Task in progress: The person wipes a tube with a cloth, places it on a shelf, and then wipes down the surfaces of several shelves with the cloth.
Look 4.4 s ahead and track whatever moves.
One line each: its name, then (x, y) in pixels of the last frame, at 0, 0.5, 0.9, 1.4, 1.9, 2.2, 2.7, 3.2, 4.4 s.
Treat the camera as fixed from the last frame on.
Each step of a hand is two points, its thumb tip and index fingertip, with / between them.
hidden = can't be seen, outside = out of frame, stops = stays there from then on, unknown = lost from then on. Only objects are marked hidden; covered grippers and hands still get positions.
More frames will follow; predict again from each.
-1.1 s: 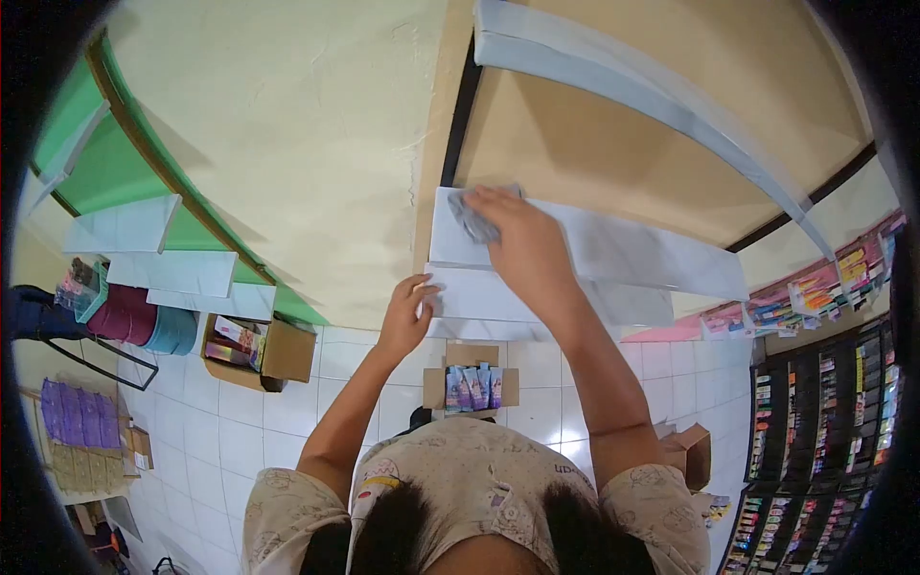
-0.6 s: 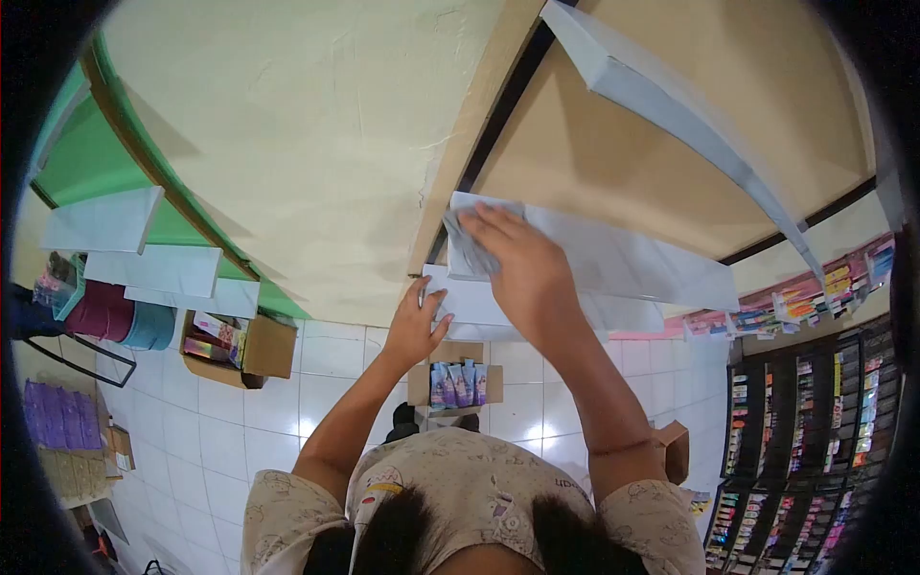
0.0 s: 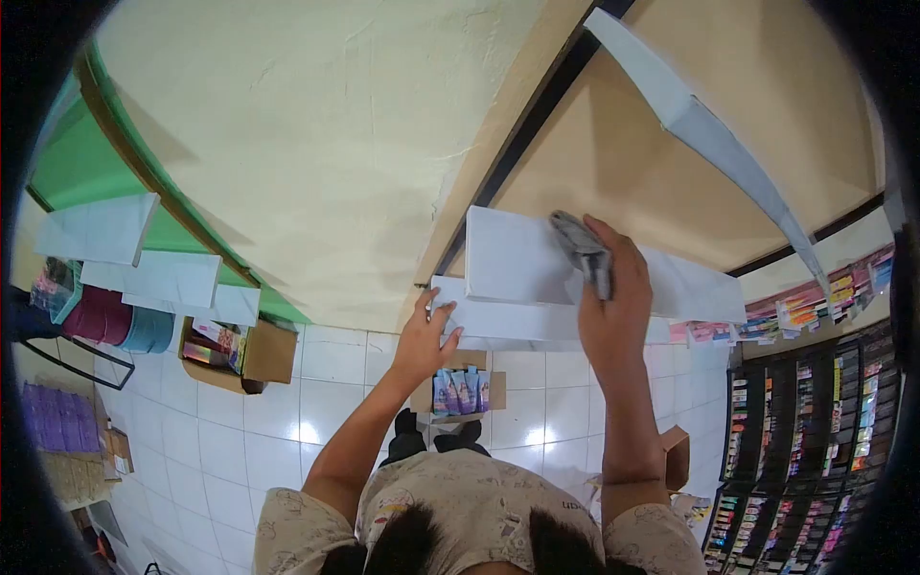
gray cleaning cloth: (584, 250) (619, 310) (517, 282) (545, 249) (667, 261) (575, 269) (614, 249) (656, 280) (540, 298)
left hand: (457, 332)/(452, 304) (457, 334)/(451, 301) (458, 332)/(449, 312) (457, 331)/(447, 311) (443, 295)/(429, 260) (478, 302)/(474, 229) (488, 298)/(476, 220) (497, 299)/(478, 226) (504, 296)/(482, 231)
right hand: (595, 275)/(587, 223) (637, 304)/(623, 281) (519, 321)/(510, 260) (541, 270)/(539, 229) (664, 279)/(665, 247) (581, 302)/(568, 257) (622, 270)/(611, 234) (658, 305)/(661, 262) (545, 332)/(533, 285)

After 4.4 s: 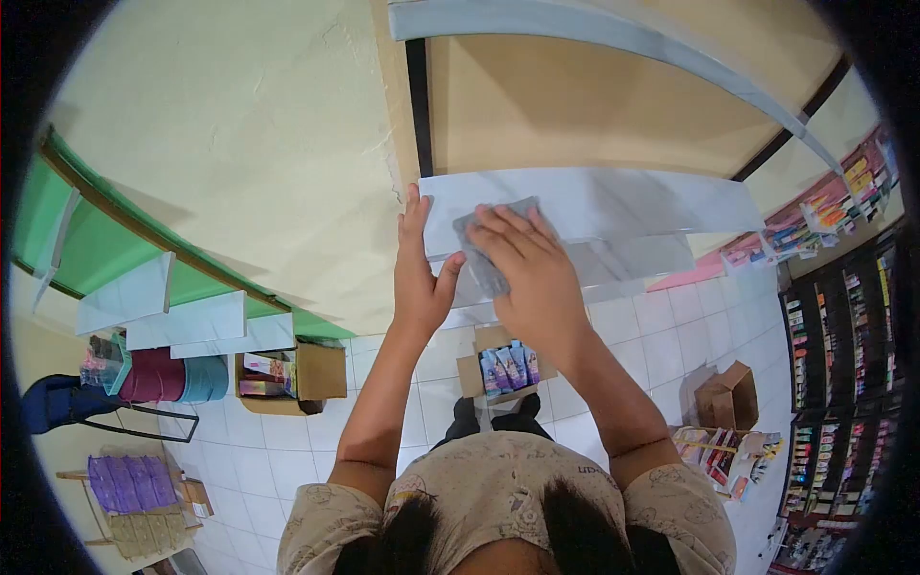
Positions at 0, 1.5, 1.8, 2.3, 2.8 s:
gray cleaning cloth: (492, 241) (497, 219) (454, 204) (482, 200) (504, 194)
left hand: (467, 251)/(426, 198) (459, 266)/(412, 185) (478, 256)/(412, 184) (469, 251)/(410, 191) (459, 249)/(412, 199)
right hand: (510, 274)/(478, 231) (521, 249)/(480, 214) (479, 226)/(443, 198) (499, 221)/(470, 195) (523, 214)/(492, 183)

